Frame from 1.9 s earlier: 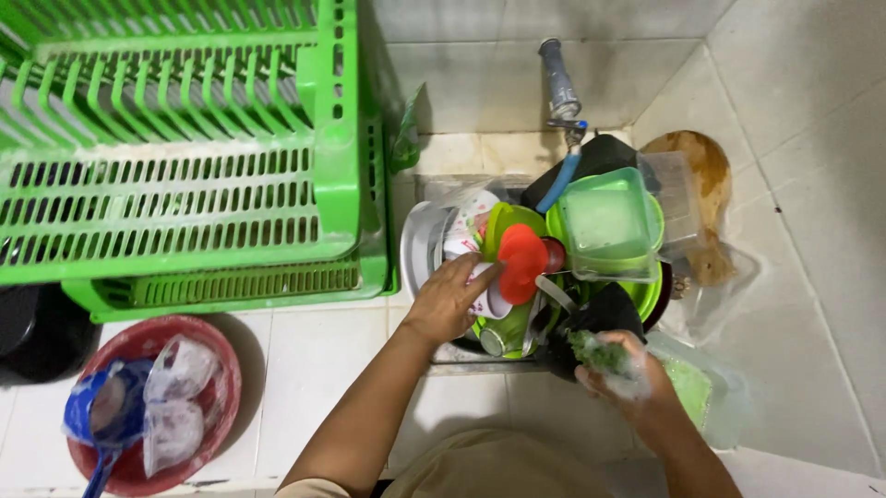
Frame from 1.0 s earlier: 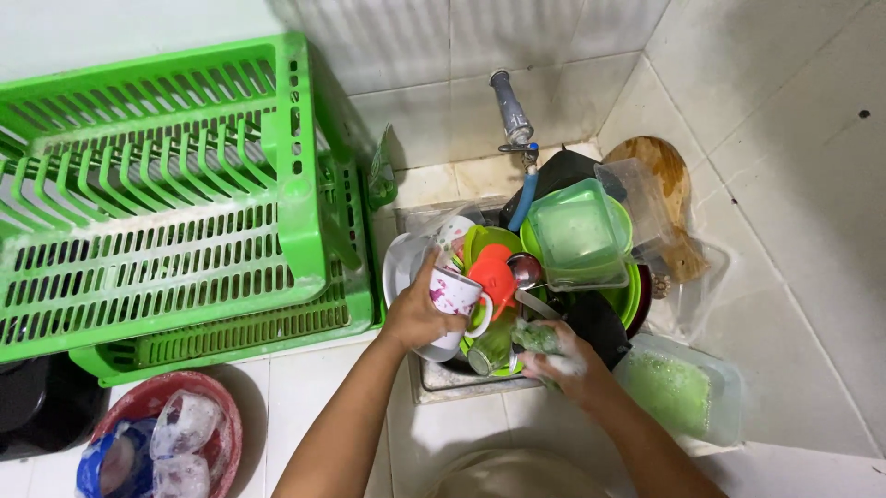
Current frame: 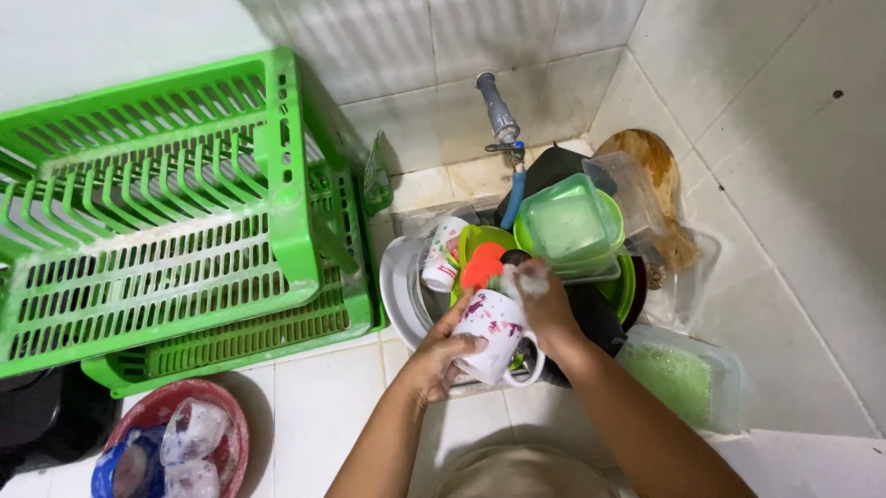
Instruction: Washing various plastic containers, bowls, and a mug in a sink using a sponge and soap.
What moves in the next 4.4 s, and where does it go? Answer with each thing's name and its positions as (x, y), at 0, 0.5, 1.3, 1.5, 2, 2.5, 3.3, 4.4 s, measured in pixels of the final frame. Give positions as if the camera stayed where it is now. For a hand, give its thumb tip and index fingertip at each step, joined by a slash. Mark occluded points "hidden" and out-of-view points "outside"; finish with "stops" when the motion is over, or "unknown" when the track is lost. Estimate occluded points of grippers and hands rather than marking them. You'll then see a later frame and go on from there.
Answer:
green soapy sponge: (518, 282) (513, 307) (502, 359) (514, 350) (542, 328) (570, 307) (496, 289) (517, 257)
white mug with purple flowers: (489, 333) (493, 337) (479, 318) (488, 314) (495, 328) (514, 322) (486, 316) (506, 317)
left hand: (481, 345)/(474, 291) (479, 306)/(488, 285) (450, 279)/(465, 268) (460, 279)/(466, 267) (462, 287)/(468, 267) (449, 280)/(509, 283) (462, 295)/(467, 273) (461, 291)/(494, 289)
right hand: (512, 272)/(518, 269) (482, 386)/(475, 374) (486, 370)/(486, 335) (510, 362)/(489, 341) (477, 375)/(474, 336) (533, 327)/(524, 310) (485, 312)/(493, 292) (486, 264)/(510, 243)

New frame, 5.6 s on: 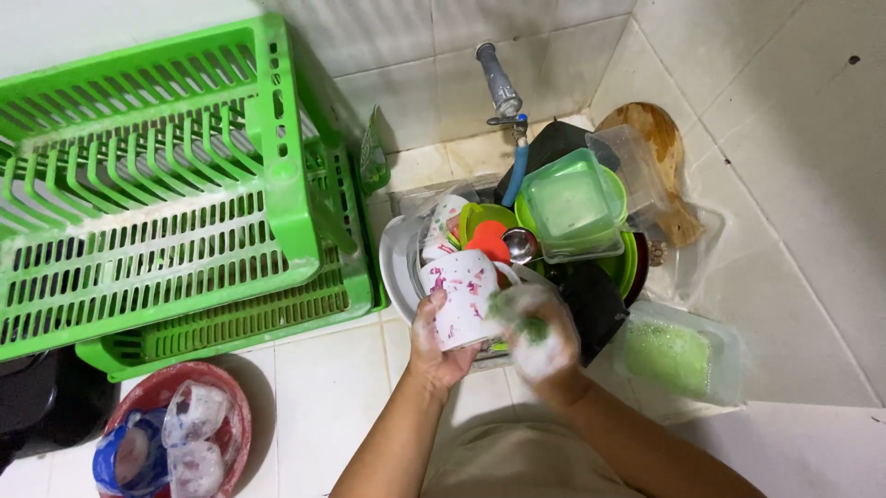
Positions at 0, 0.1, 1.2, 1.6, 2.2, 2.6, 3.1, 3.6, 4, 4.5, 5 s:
green soapy sponge: (521, 318) (555, 293) (521, 293) (493, 322) (504, 300) (508, 304) (493, 295) (492, 340) (512, 308) (482, 135) (418, 139)
white mug with purple flowers: (462, 297) (463, 298) (459, 283) (458, 275) (460, 272) (464, 276) (468, 317) (510, 373) (499, 355) (464, 182) (423, 176)
left hand: (442, 292)/(474, 265) (434, 297)/(473, 263) (436, 261)/(461, 240) (435, 253)/(464, 238) (447, 251)/(470, 238) (454, 258)/(468, 246) (479, 323)/(440, 282) (518, 395)/(453, 298) (487, 374)/(430, 264) (408, 280)/(415, 264) (415, 307)/(418, 292)
right hand: (506, 324)/(522, 300) (524, 299)/(545, 272) (501, 315)/(511, 272) (519, 335)/(512, 310) (515, 328)/(518, 309) (502, 318)/(507, 294) (493, 311)/(488, 278) (514, 368)/(478, 341) (507, 362)/(494, 327) (455, 156)/(454, 149) (411, 153)/(412, 150)

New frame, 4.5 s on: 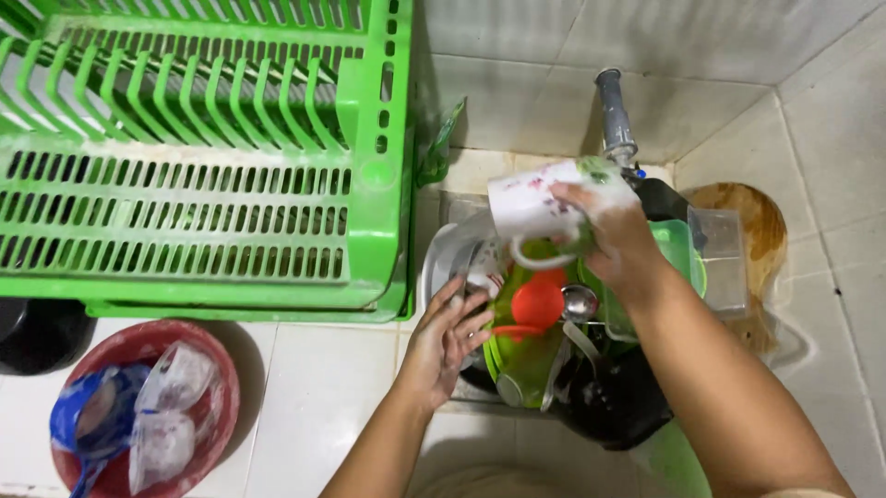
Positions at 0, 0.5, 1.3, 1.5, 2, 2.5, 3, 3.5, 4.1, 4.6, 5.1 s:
green soapy sponge: (597, 174) (492, 136) (472, 131) (486, 152) (576, 281) (558, 334) (529, 365) (563, 358) (542, 367) stops
white mug with purple flowers: (534, 203) (475, 171) (461, 166) (480, 144) stops
clear drinking glass: (525, 375) (525, 375) (510, 373) (521, 366) (527, 341) (494, 346) (494, 339) (514, 343) (519, 337) stops
left hand: (454, 300)/(460, 279) (445, 323)/(450, 306) (508, 387)/(494, 319) (518, 380)/(512, 313) (531, 377)/(544, 311) (521, 338)/(520, 318) (520, 335)/(528, 312) (527, 319)/(534, 319) (536, 308)/(543, 304) (541, 305)/(541, 299) (532, 306)/(531, 301)
right hand: (558, 188)/(555, 177) (480, 149)/(481, 146) (464, 142)/(465, 129) (475, 166)/(476, 149) (549, 284)/(556, 275) (552, 372)/(545, 346) (522, 384)/(533, 348) (554, 354)/(559, 348) (536, 387)/(541, 331) (522, 391)/(521, 348) (520, 387)/(522, 344)

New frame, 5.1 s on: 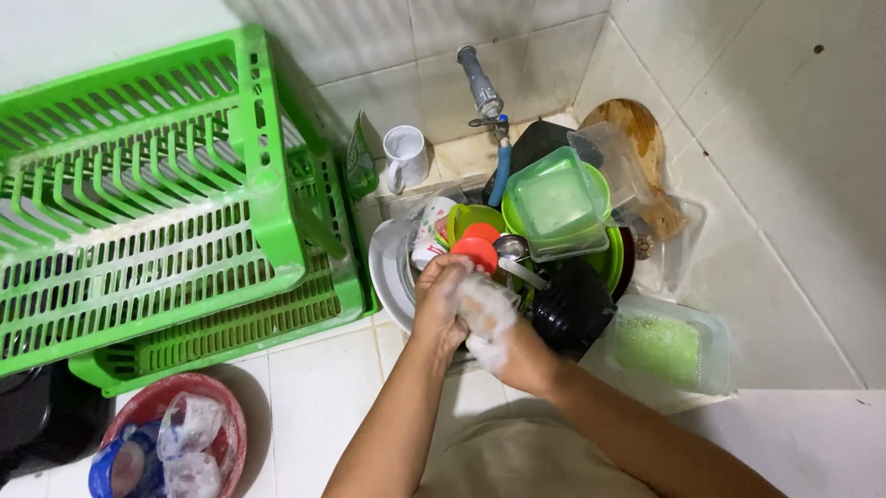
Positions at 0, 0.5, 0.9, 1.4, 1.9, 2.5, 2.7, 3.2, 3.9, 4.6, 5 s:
green soapy sponge: (482, 307) (551, 252) (498, 284) (520, 262) (529, 239) (515, 263) (486, 290) (487, 305) (495, 314) (487, 332) (480, 293)
clear drinking glass: (476, 299) (505, 297) (484, 293) (483, 290) (492, 275) (486, 270) (477, 287) (454, 277) (470, 318) (476, 328) (462, 291)
left hand: (465, 265)/(462, 261) (496, 318)/(502, 250) (475, 284)/(473, 245) (474, 284)/(476, 239) (458, 260)/(496, 256) (472, 267)/(504, 254) (459, 264)/(496, 267) (464, 269)/(436, 248) (445, 282)/(467, 291) (467, 300)/(471, 298) (438, 272)/(436, 270)
right hand: (473, 335)/(460, 297) (512, 251)/(515, 248) (480, 287)/(497, 277) (497, 271)/(497, 259) (503, 237)/(515, 228) (501, 254)/(517, 237) (475, 316)/(476, 294) (475, 319)/(478, 297) (504, 332)/(496, 301) (487, 354)/(477, 342) (467, 304)/(461, 288)

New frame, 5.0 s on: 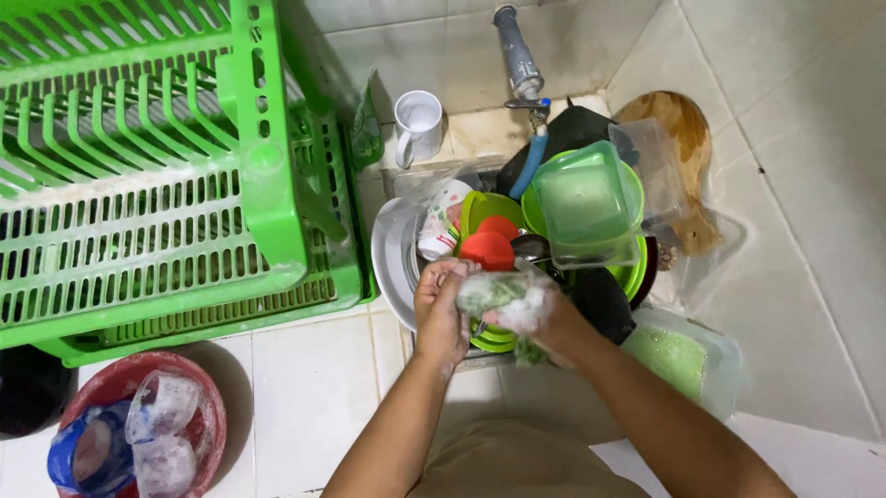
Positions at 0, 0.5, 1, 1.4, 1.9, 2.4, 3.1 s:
green soapy sponge: (507, 297) (445, 129) (421, 105) (425, 114) (429, 108) (479, 215) (480, 298)
clear drinking glass: (487, 295) (435, 127) (420, 111) stops
round red plastic lid: (486, 253) (486, 253) (486, 253) (486, 253) (480, 266) (458, 277) hidden
left hand: (461, 268)/(459, 266) (444, 301)/(452, 298) (434, 325)/(438, 319) (442, 308)/(440, 276) (455, 299)/(460, 279) (457, 283)/(464, 268) (434, 283)/(484, 281)
right hand: (490, 309)/(486, 290) (457, 159)/(457, 154) (446, 130)/(438, 130) (450, 138)/(441, 137) (448, 126)/(432, 117) (487, 202)/(472, 192) (468, 323)/(458, 298)

